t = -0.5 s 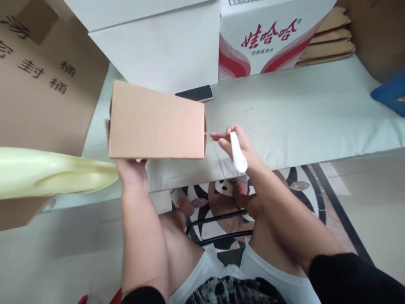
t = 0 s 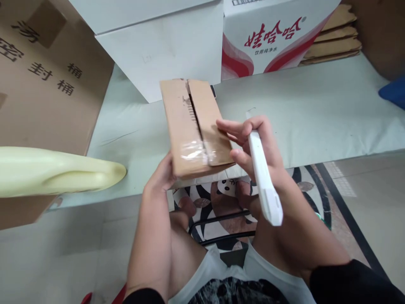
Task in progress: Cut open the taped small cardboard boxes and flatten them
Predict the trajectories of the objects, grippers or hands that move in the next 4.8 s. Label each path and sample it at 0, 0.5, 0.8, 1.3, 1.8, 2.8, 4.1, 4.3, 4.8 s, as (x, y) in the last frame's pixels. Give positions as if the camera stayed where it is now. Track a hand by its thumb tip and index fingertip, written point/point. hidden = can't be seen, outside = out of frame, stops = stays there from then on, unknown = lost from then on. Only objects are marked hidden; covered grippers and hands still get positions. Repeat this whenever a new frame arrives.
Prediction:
white utility knife: (264, 176) (243, 159) (247, 170) (281, 157) (278, 162) (282, 145) (289, 146) (290, 132) (301, 149)
small taped cardboard box with torn label: (195, 128) (217, 133) (205, 137) (205, 135) (207, 134) (208, 133) (210, 134) (210, 135) (189, 129)
right hand: (227, 155)/(238, 141) (229, 139)/(240, 135) (216, 146)/(233, 142) (246, 134)/(244, 144) (218, 150)/(220, 156) (222, 144)/(221, 152) (222, 153)/(224, 164) (227, 158)/(230, 168) (267, 117)/(269, 123)

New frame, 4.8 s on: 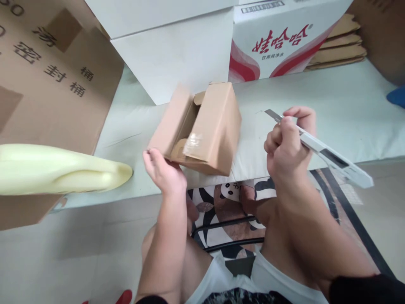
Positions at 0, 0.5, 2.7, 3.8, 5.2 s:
white utility knife: (320, 149) (291, 172) (302, 138) (281, 142) (266, 145)
small taped cardboard box with torn label: (199, 129) (210, 179) (222, 170) (202, 150) (204, 164)
left hand: (152, 149)/(158, 145) (160, 139)/(160, 154) (166, 161)/(164, 148) (140, 142)/(163, 139) (149, 151)/(164, 145)
right hand: (282, 117)/(283, 123) (252, 162)/(252, 152) (280, 120)/(288, 120) (262, 123)/(273, 124) (246, 132)/(255, 131)

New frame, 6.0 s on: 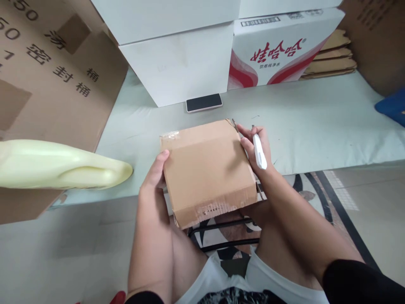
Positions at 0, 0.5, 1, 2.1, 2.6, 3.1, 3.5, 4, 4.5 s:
white utility knife: (259, 149) (261, 151) (259, 152) hidden outside outside (271, 126) (135, 95) (111, 88)
small taped cardboard box with torn label: (208, 173) (205, 164) (206, 165) hidden outside (330, 46) stops

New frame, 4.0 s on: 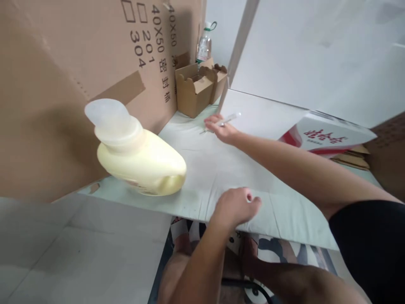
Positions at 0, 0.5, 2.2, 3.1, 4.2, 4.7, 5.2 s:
white utility knife: (225, 121) (204, 107) (397, 245) (346, 212) outside (399, 219) (376, 212)
small taped brown cardboard box: (193, 89) (192, 90) (262, 186) (262, 155) (283, 196) (293, 208) (292, 207)
left hand: (257, 197)/(251, 202) (238, 172)/(238, 173) (268, 171)/(251, 153) unknown
right hand: (203, 122)/(202, 124) (188, 108)/(186, 108) (398, 245)/(344, 222) (351, 203)/(316, 197) (368, 189)/(353, 196) (338, 187)/(323, 197) (322, 193)/(317, 195)

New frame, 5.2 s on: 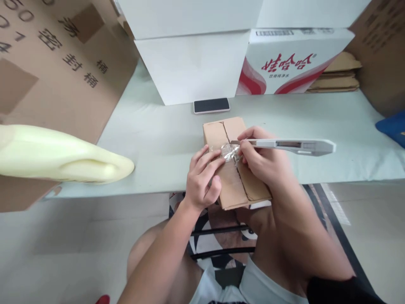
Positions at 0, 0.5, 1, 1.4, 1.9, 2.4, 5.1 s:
white utility knife: (288, 145) (280, 142) (286, 138) (310, 134) (276, 151) (266, 146) (324, 197)
small taped brown cardboard box: (234, 163) (232, 163) (232, 162) (233, 163) (202, 137) (209, 139) (228, 147)
left hand: (217, 175)/(227, 161) (215, 174)/(225, 161) (214, 174)/(226, 159) (214, 168)/(228, 154) (189, 142)/(186, 139) (201, 162)/(198, 151) (168, 151)/(175, 150)
right hand: (240, 142)/(238, 144) (239, 144)/(240, 152) (243, 151)/(245, 159) (251, 153)/(255, 162) (257, 133)/(254, 135) (248, 135)/(246, 145) (281, 171)/(282, 180)

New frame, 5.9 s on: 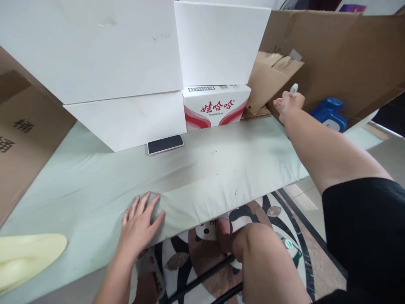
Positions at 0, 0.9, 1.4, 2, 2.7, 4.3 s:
white utility knife: (293, 90) (119, 219) (73, 224) (159, 209) (174, 184) (224, 181)
small brown cardboard box with notched flaps: (32, 116) (32, 116) (32, 116) (32, 116) hidden (189, 188)
left hand: (159, 210)/(157, 198) (118, 231)/(127, 223) (80, 243)/(86, 231) (138, 224)/(148, 216) unknown
right hand: (275, 91)/(271, 93) (141, 210)/(122, 192) (126, 219)/(107, 203) (161, 220)/(148, 206) (171, 194)/(166, 189) (207, 196)/(212, 185)

